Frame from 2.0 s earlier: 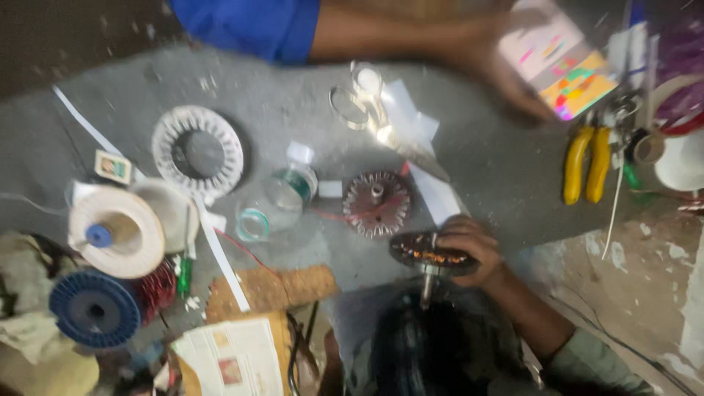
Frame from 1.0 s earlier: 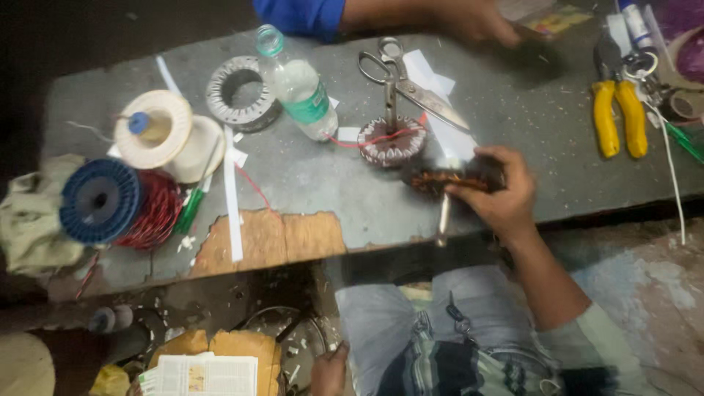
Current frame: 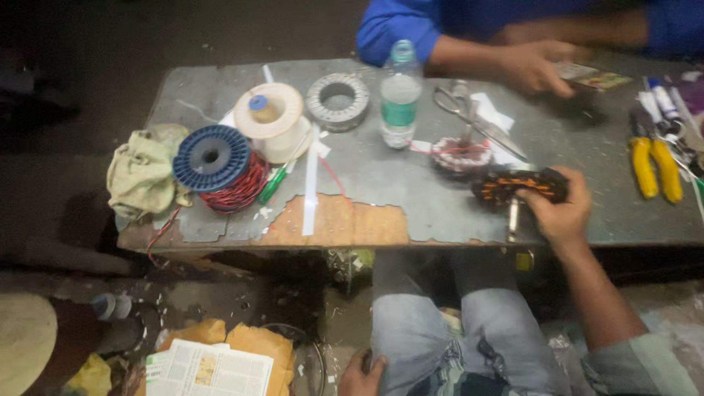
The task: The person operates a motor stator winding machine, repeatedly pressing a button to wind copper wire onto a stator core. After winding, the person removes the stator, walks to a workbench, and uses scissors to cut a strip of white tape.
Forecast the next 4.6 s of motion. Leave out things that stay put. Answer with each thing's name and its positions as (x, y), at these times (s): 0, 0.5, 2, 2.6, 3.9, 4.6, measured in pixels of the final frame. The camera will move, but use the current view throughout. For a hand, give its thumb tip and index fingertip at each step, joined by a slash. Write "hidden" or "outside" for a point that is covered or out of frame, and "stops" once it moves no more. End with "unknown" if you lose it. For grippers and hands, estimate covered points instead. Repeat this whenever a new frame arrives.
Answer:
copper-wound stator with shaft: (518, 187) (522, 201) (539, 223) (530, 223) (515, 282) (504, 273)
maroon stator with white insulation and red lead: (461, 157) (461, 157) (461, 157) (461, 157) (461, 157) (548, 199)
left hand: (382, 358)/(365, 349) (374, 351)/(361, 341) (380, 334)/(373, 330) (428, 281)/(421, 263) (477, 295)/(500, 286) (478, 284)/(500, 275)
right hand: (521, 191)/(548, 174) (527, 207)/(557, 197) (550, 232)/(570, 211) (536, 228)/(549, 207) (537, 300)/(516, 244) (586, 163)/(584, 147)

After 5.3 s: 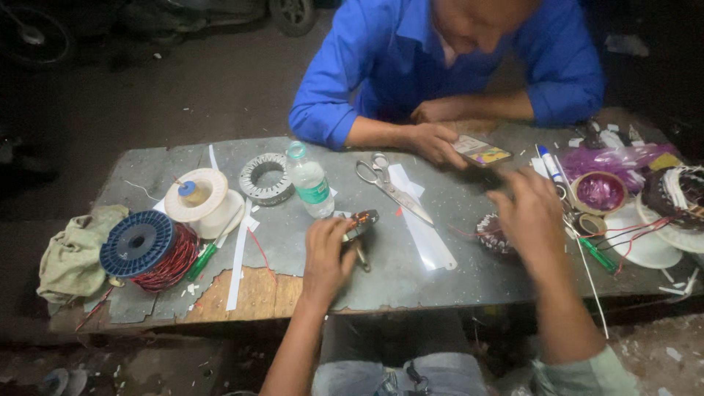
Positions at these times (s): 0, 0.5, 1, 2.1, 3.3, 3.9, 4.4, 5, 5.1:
copper-wound stator with shaft: (357, 227) (362, 172) stops
maroon stator with white insulation and red lead: (497, 234) (481, 180) stops
large metal scissors: (392, 190) (390, 162) (489, 185) (443, 275) (436, 270) (434, 287) (436, 288) (448, 280) (448, 276)
wide white insulation strip: (420, 225) (420, 225) (420, 225) (406, 236) (399, 226) (416, 189) stops
left hand: (355, 247)/(348, 222) (379, 261)/(377, 251) (387, 245)/(381, 240) (363, 257)/(354, 250) (397, 275)/(401, 279) (417, 227)/(418, 220) (415, 229)/(416, 222) (422, 228)/(423, 221) (424, 226)/(424, 219)
right hand: (494, 192)/(500, 175) (393, 148)/(399, 149) (494, 204)/(502, 201) (438, 299)/(437, 303) (439, 290)/(438, 302) (424, 318)/(427, 311) (429, 323)/(431, 315) (445, 319)/(445, 316) (441, 319)/(444, 315)

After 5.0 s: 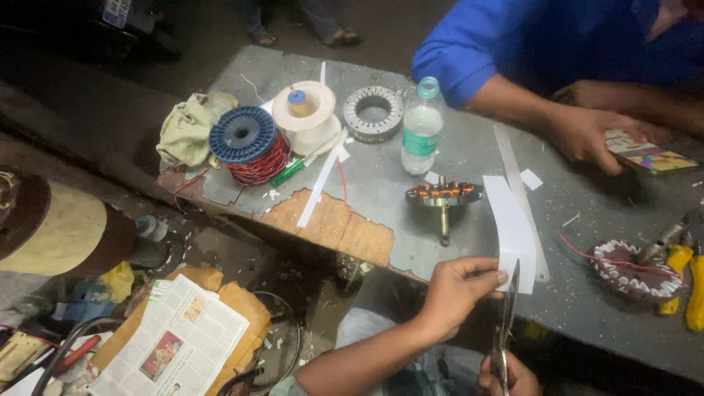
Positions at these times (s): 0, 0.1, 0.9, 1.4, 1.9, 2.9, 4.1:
large metal scissors: (506, 328) (508, 323) (485, 328) (489, 329) (483, 332) (492, 325) (482, 323)
wide white insulation strip: (512, 232) (514, 232) (505, 228) (506, 230) (499, 234) (510, 216) (505, 226)
left hand: (502, 277)/(505, 266) (506, 276)/(507, 264) (490, 270)/(493, 260) (491, 270)/(496, 261) (489, 256)/(491, 245) (497, 260)/(497, 248) (495, 243)/(492, 227)
right hand: (487, 374)/(488, 370) (482, 371)/(488, 368) (464, 372)/(471, 367) (462, 373)/(474, 369) (460, 373)/(471, 374) (461, 362)/(474, 360) (452, 362)/(472, 362)

